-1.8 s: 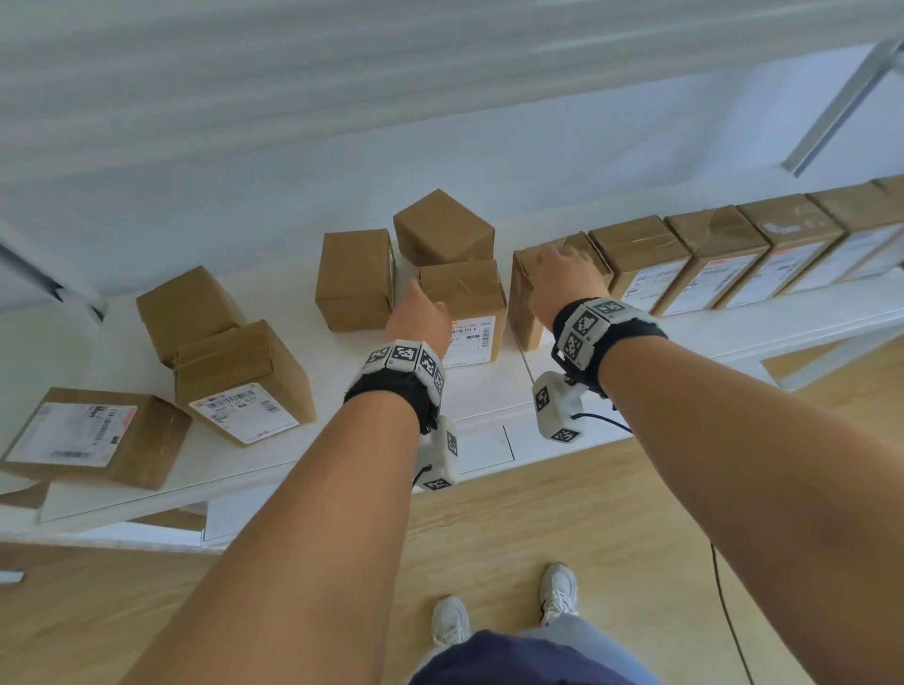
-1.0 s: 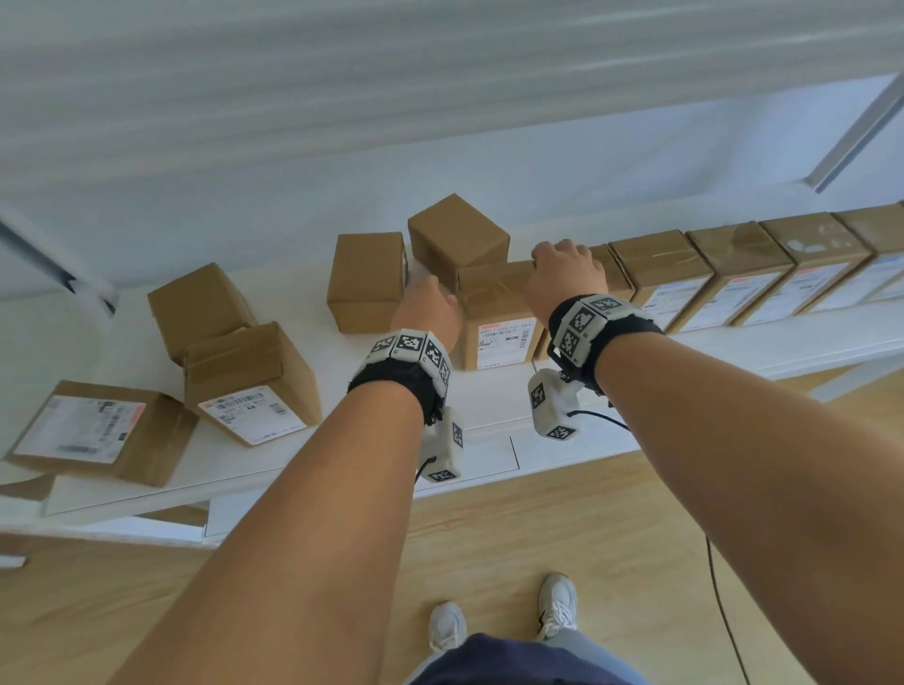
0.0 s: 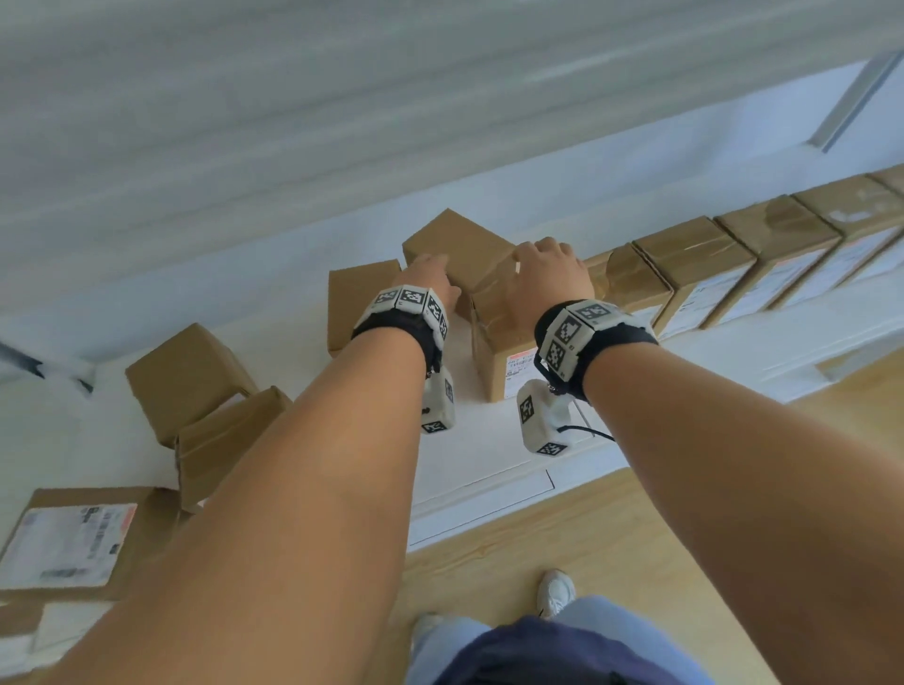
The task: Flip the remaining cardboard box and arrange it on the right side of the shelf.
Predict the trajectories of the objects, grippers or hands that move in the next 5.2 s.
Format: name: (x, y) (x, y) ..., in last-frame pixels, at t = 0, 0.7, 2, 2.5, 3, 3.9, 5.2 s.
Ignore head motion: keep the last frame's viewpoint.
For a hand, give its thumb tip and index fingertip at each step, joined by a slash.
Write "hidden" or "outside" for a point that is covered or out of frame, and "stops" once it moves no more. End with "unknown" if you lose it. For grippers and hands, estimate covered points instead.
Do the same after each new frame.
brown cardboard box with shipping label: (455, 251) (455, 253) (391, 359) (393, 417) (397, 428) (404, 425) (437, 371)
left hand: (455, 286)/(441, 256) (483, 284)/(474, 242) (379, 393)/(413, 357) (394, 462)/(415, 408) (383, 502)/(373, 480) (381, 444)/(363, 414) (421, 397)/(409, 343)
right hand: (520, 262)/(519, 260) (524, 266)/(525, 251) (462, 320)/(456, 293) (459, 377)/(437, 342) (468, 459)/(466, 443) (461, 404)/(445, 377) (519, 364)/(505, 327)

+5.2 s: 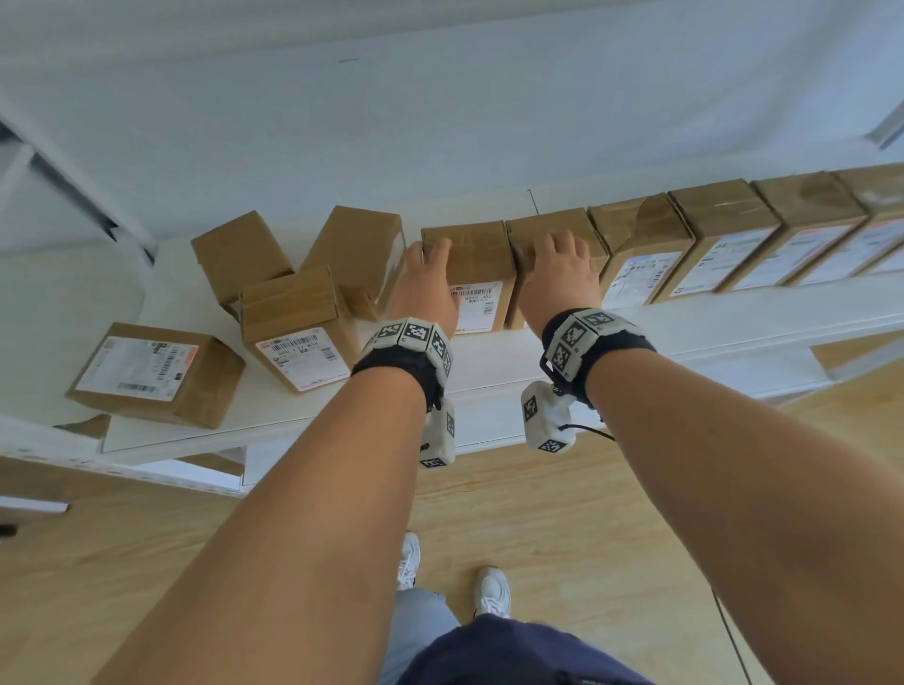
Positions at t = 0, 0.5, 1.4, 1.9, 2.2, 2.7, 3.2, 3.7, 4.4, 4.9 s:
brown cardboard box with shipping label: (356, 257) (356, 257) (349, 258) (348, 254) (349, 257) (342, 273) (338, 286) (342, 297) (380, 285) (370, 277)
taped cardboard box with shipping label: (299, 329) (285, 316) (239, 297) (223, 290) stops
left hand: (452, 298)/(450, 247) (360, 301)/(346, 254) (265, 287)/(236, 239) (275, 274)/(284, 225) (304, 302)/(296, 264) (289, 296)/(299, 283) (295, 283)/(303, 255) (301, 300)/(313, 274) (341, 288)/(338, 266) (309, 279)/(307, 254)
right hand: (545, 278)/(538, 245) (476, 253)/(468, 219) (339, 274)/(353, 254) (371, 271)/(373, 254) (374, 282)/(377, 286) (371, 290)/(376, 299) (372, 279)/(381, 277) (380, 270)/(387, 273) (446, 272)/(435, 249) (397, 249)/(408, 235)

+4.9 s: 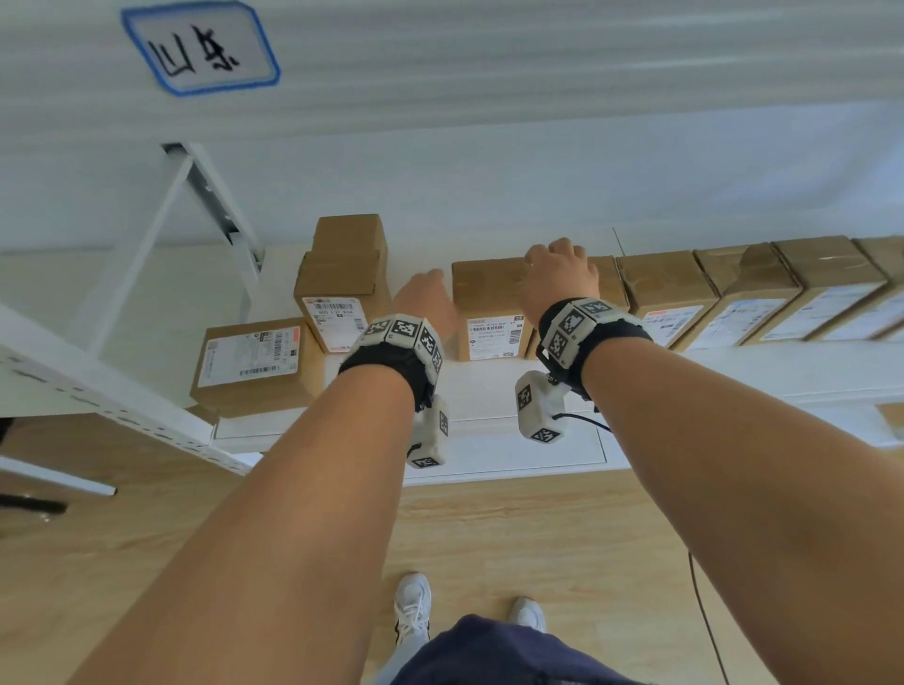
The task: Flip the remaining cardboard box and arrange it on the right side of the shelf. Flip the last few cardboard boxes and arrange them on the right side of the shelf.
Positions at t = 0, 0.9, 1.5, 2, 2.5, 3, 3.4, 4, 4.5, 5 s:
taped cardboard box with shipping label: (340, 299) (339, 302) (376, 314) (409, 319) (404, 321) (377, 322) stops
cardboard box with torn white label: (349, 236) (349, 236) (349, 236) (349, 236) (349, 236) (349, 236) (349, 236) (341, 259) (341, 255) (328, 235)
cardboard box with large shipping label: (258, 366) (258, 366) (258, 366) (258, 366) (258, 366) (262, 361) (249, 343) (281, 341) stops
left hand: (439, 296)/(434, 272) (297, 282)/(292, 286) (337, 299)/(337, 287) (371, 301)/(370, 273) (367, 307)/(366, 299) (291, 360)/(280, 345) (272, 350)/(271, 327) (285, 282)/(287, 270) (293, 281)/(302, 283) (265, 250)/(280, 206)
right hand: (528, 275)/(533, 263) (355, 293)/(370, 291) (426, 298)/(423, 290) (478, 310)/(475, 280) (473, 305)/(470, 278) (378, 281)/(375, 257) (339, 280)/(346, 256) (346, 286)/(357, 289) (352, 294)/(351, 294) (345, 213)/(355, 213)

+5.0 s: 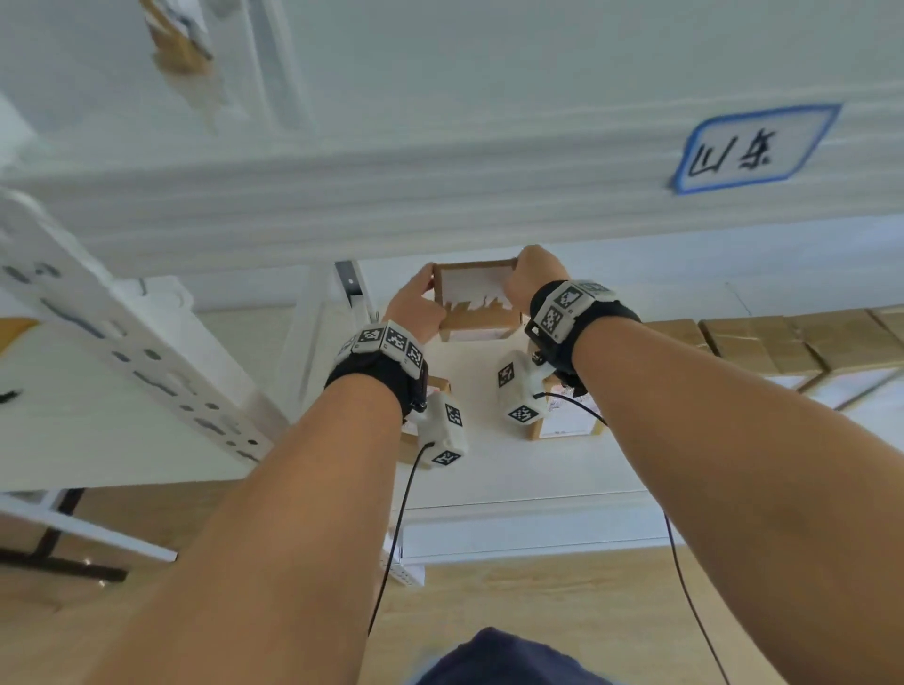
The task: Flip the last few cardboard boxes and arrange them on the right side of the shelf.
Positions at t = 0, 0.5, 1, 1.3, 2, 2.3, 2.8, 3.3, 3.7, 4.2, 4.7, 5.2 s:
cardboard box with torn white label: (476, 298) (479, 298) (492, 347) (496, 380) (498, 393) (499, 389) (484, 396) stops
cardboard box with large shipping label: (421, 412) (421, 412) (421, 412) (421, 412) (421, 412) (421, 412) (379, 406) (389, 409) (402, 436) (411, 439) (418, 443) (423, 474)
left hand: (434, 316)/(444, 272) (457, 328)/(443, 293) (458, 349)/(436, 323) (460, 376)/(458, 355) (494, 384)/(473, 350) (492, 371)/(470, 348) (430, 382)/(412, 364) (403, 433)/(397, 393) (397, 457)/(406, 429) (391, 426)/(391, 392) (401, 430)/(382, 418) (408, 469)/(389, 443)
right hand: (518, 279)/(519, 278) (534, 270)/(519, 257) (545, 318)/(537, 300) (538, 362)/(531, 343) (565, 379)/(554, 363) (568, 376)/(559, 355) (548, 380)/(536, 355) (536, 404)/(522, 367) (523, 432)/(521, 396) (458, 470)/(463, 467) (475, 463)/(473, 478) (450, 473)/(448, 493)

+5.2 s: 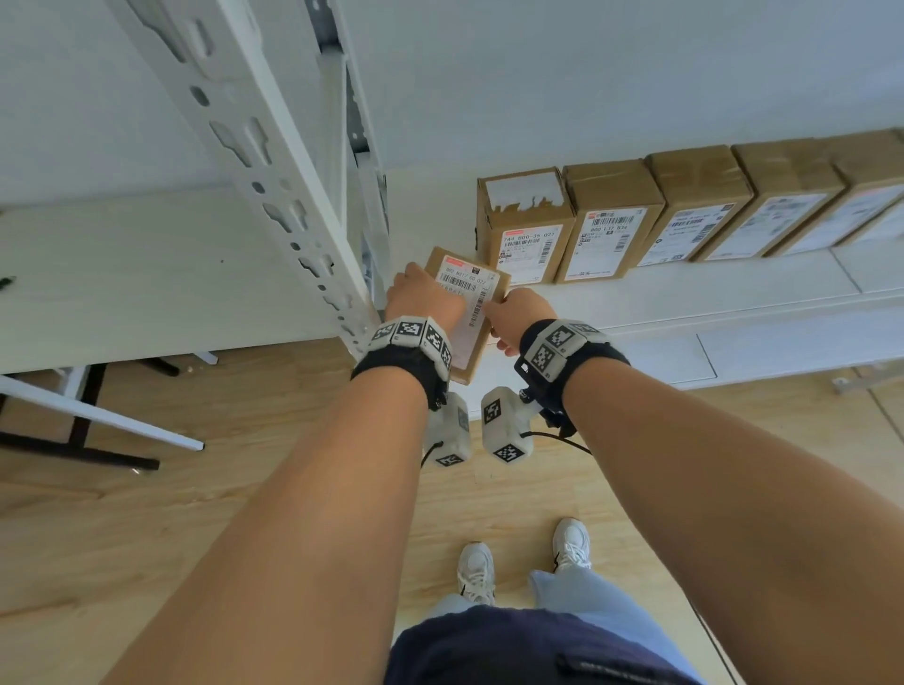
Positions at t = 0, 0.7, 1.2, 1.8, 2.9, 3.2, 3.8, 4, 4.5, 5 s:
cardboard box with torn white label: (525, 226) (525, 226) (503, 213) (502, 214) (522, 231) (523, 226) stops
cardboard box with large shipping label: (459, 311) (437, 275) (436, 267) (433, 259) (440, 234) stops
left hand: (449, 300)/(426, 282) (421, 294)/(384, 253) (432, 286)/(412, 225) (440, 282)/(418, 217) (462, 246)/(454, 197) (458, 245)/(456, 193) (490, 235)/(465, 184) (538, 224)/(535, 166) (552, 229)/(553, 200) (608, 219)/(580, 156)
right hand: (489, 302)/(488, 320) (483, 278)/(478, 247) (528, 218)/(515, 180) (519, 216)/(515, 186) (559, 237)/(520, 187) (565, 234)/(513, 178) (580, 232)/(549, 157) (628, 222)/(598, 148) (631, 218)/(600, 156) (691, 212)/(666, 139)

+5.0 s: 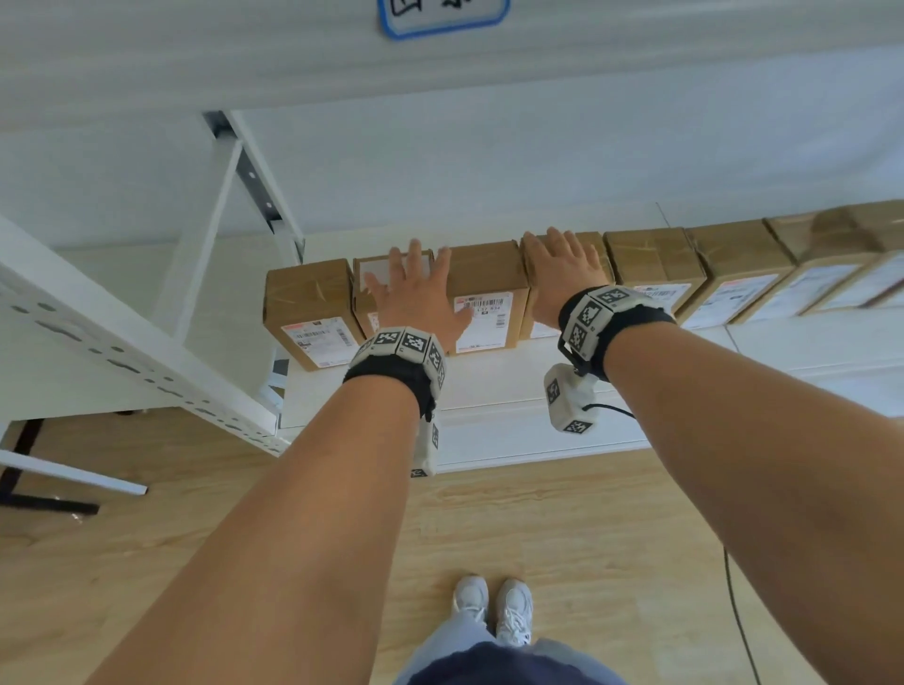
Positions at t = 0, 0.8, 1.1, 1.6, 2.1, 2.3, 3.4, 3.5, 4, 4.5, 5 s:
left hand: (471, 305)/(445, 243) (481, 307)/(477, 258) (570, 295)/(561, 227) (643, 305)/(620, 233) (636, 295)/(618, 241) (638, 294)/(619, 241) (843, 277)/(814, 236) (838, 275)/(810, 239) (819, 273)/(806, 240) (886, 250)/(877, 203) outside
right hand: (556, 299)/(532, 228) (565, 296)/(550, 238) (638, 289)/(618, 219) (729, 290)/(705, 217) (723, 287)/(710, 223) (724, 288)/(710, 222) (903, 270)/(889, 205) (895, 264)/(891, 204) (890, 255)/(887, 207) outside outside

